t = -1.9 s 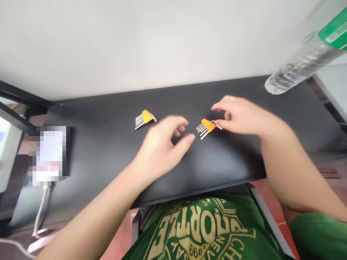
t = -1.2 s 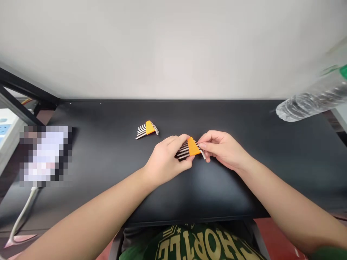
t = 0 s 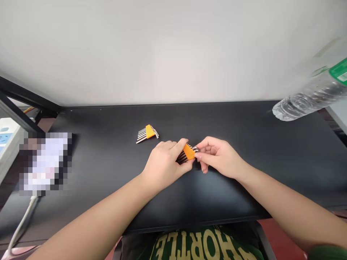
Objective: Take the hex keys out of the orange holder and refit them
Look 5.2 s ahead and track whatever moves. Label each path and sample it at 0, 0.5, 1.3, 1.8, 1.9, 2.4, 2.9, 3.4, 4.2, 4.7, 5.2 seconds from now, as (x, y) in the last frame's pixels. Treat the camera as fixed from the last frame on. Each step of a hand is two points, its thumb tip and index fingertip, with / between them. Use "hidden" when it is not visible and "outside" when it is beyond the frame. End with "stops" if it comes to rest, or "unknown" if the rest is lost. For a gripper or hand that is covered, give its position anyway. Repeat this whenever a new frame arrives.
orange hex key holder: (189, 152) (183, 146) (185, 147) (185, 147) (186, 147) (186, 147) (186, 146) (191, 151) (182, 126) (186, 122) (190, 124)
largest silver hex key: (190, 158) (200, 143) (201, 147) (205, 146) (208, 145) (215, 155) (209, 160) (201, 160) (193, 141) (192, 135) (192, 135)
second-largest silver hex key: (188, 156) (203, 144) (207, 150) (207, 155) (207, 155) (207, 155) (199, 150) (203, 150) (194, 139) (194, 133) (194, 133)
medium silver hex key: (187, 154) (204, 134) (204, 140) (201, 143) (201, 143) (201, 143) (201, 143) (201, 143) (195, 137) (196, 132) (196, 132)
left hand: (188, 156)/(188, 142) (183, 152)/(179, 148) (186, 154)/(182, 151) (187, 154)/(183, 150) (186, 154)/(184, 150) (187, 154)/(184, 150) (188, 154)/(186, 148) (193, 160)/(192, 149) (185, 133)/(184, 121) (183, 125)/(186, 113) (188, 130)/(192, 119)
right hand: (193, 155)/(197, 153) (207, 133)/(215, 136) (212, 144)/(209, 141) (218, 143)/(217, 145) (219, 142)/(219, 144) (220, 143)/(217, 148) (213, 151)/(209, 151) (215, 156)/(218, 159) (202, 141)/(200, 139) (187, 119)/(185, 118) (192, 118)/(196, 125)

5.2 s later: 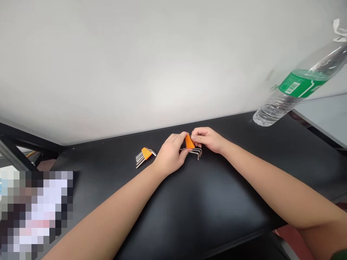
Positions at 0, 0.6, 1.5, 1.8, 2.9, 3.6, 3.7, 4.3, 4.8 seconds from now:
orange hex key holder: (189, 142) (189, 142) (181, 138) stops
medium-small silver hex key: hidden (194, 139) (199, 144) (199, 144) (199, 144) (199, 145) (198, 146) (198, 149) (198, 149)
small silver hex key: hidden hidden (199, 142) (199, 142) (200, 143) (200, 144) (199, 144) (201, 149) (201, 149)
left hand: (188, 148)/(190, 138) (187, 147)/(189, 136) (182, 143)/(182, 132) stops
right hand: (190, 137)/(194, 142) (195, 136)/(198, 142) (204, 139)/(214, 145) (205, 140)/(215, 146) (207, 139)/(208, 143) (205, 142)/(205, 146) (202, 145)/(204, 147) (206, 145)/(206, 149) (211, 148)/(211, 153)

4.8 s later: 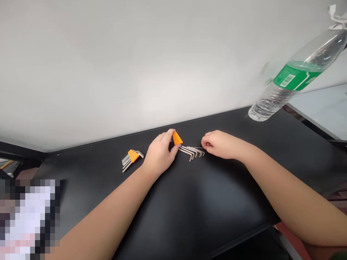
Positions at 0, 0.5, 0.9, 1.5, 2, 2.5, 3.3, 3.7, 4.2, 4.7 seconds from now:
orange hex key holder: (177, 139) (177, 137) (177, 139) (177, 154) (174, 147) (177, 149) (179, 154) stops
largest silver hex key: (187, 152) (186, 152) (189, 150) (196, 146) (196, 147) (188, 151) (181, 160) stops
second-largest silver hex key: (189, 150) (188, 151) (191, 148) hidden hidden hidden hidden hidden (198, 144) (189, 154)
left hand: (177, 145)/(176, 132) (177, 145)/(175, 131) (177, 146)/(175, 132) (176, 163)/(176, 147) (176, 154)/(173, 142) (175, 156)/(175, 142) (180, 158)/(178, 148) stops
right hand: (207, 147)/(207, 152) (188, 156)/(195, 155) (197, 151)/(196, 152) (206, 147)/(205, 148) (207, 146)/(207, 150) (200, 149)/(198, 154) (185, 158)/(185, 163) (187, 159)/(188, 165) (207, 144)/(208, 148) (200, 153)/(199, 158)

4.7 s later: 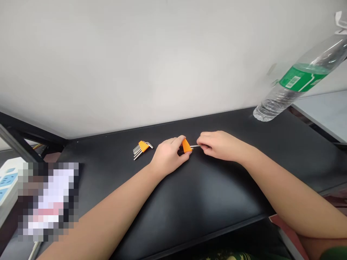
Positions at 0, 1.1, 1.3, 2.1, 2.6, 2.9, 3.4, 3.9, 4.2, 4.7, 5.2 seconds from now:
medium silver hex key: hidden hidden hidden hidden (207, 137) (201, 142) (194, 142) (194, 143) (193, 147) hidden hidden
left hand: (187, 151)/(186, 140) (187, 148)/(186, 135) (187, 148)/(186, 132) (183, 146)/(183, 140) (184, 146)/(185, 136) (185, 147)/(185, 137) (186, 147)/(186, 139) (188, 148)/(187, 141) (189, 149)/(189, 141) (186, 148)/(186, 136) (186, 147)/(187, 135)
right hand: (205, 146)/(204, 150) (189, 143)/(192, 147) (190, 144)/(192, 148) (194, 142)/(199, 149) (214, 138)/(213, 141) (208, 145)/(208, 146) (202, 142)/(202, 147) (205, 141)/(198, 146) (195, 146)/(192, 150) (214, 137)/(213, 139) (215, 141)/(215, 143)

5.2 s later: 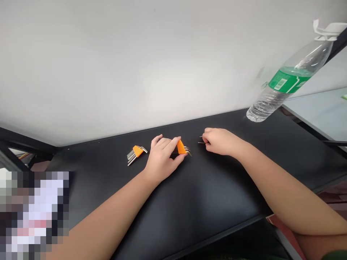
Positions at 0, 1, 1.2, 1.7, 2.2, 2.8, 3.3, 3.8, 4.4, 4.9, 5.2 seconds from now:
orange hex key holder: (181, 147) (186, 153) (183, 150) (181, 149) (181, 148) (183, 149) (183, 149) (184, 151) (184, 150) (183, 152) (181, 147)
medium-small silver hex key: (202, 142) (188, 149) (187, 149) hidden hidden hidden hidden hidden hidden hidden hidden
small silver hex key: hidden hidden hidden (204, 137) (204, 137) (199, 138) (190, 146) (190, 146) (188, 146) (186, 148) hidden
thin silver hex key: hidden hidden hidden hidden hidden hidden hidden hidden hidden (208, 136) (192, 145)
left hand: (181, 151)/(181, 139) (185, 154)/(185, 146) (185, 153)/(183, 143) (183, 153)/(182, 141) (181, 152)/(182, 140) (183, 153)/(182, 142) (184, 154)/(184, 141) (185, 155)/(185, 143) (187, 155)/(184, 145) (188, 156)/(185, 145) (183, 151)/(181, 141)
right hand: (209, 144)/(210, 146) (191, 151)/(185, 154) (186, 148)/(186, 150) (212, 137)/(210, 141) (211, 137)/(209, 140) (205, 139)/(205, 143) (199, 147)/(199, 151) (198, 146)/(197, 151) (189, 145)/(188, 147) (185, 146)/(187, 148) (194, 145)/(191, 146)

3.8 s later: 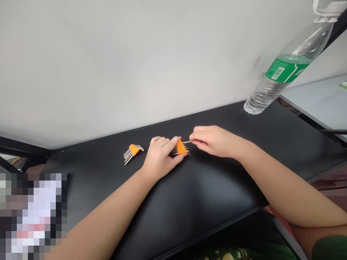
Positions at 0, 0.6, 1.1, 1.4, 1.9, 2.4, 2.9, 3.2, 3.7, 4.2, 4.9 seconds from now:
largest silver hex key: (183, 153) (182, 153) (182, 155) (179, 150) (182, 153) (182, 153) (182, 153) (184, 155) (185, 160) (182, 155) (182, 154)
thin silver hex key: hidden hidden (204, 132) (190, 141) (187, 141) (185, 141) (186, 142) (184, 144) (184, 146) hidden hidden
thinnest silver hex key: hidden hidden (207, 131) (207, 131) (207, 131) (207, 131) (207, 131) (207, 131) (207, 131) (203, 131) (199, 138)
left hand: (182, 151)/(181, 139) (184, 151)/(181, 141) (185, 153)/(182, 141) (180, 148)/(177, 137) (182, 151)/(181, 140) (183, 152)/(181, 141) (183, 152)/(182, 141) (184, 153)/(183, 143) (187, 157)/(186, 145) (185, 153)/(182, 140) (184, 152)/(181, 140)
right hand: (195, 142)/(194, 147) (186, 142)/(184, 143) (181, 142)/(184, 145) (192, 141)/(189, 142) (198, 145)/(197, 148) (193, 141)/(193, 146) (196, 141)/(193, 147) (193, 143)/(190, 150) (184, 148)/(185, 145) (208, 134)/(207, 135) (206, 142)/(206, 141)

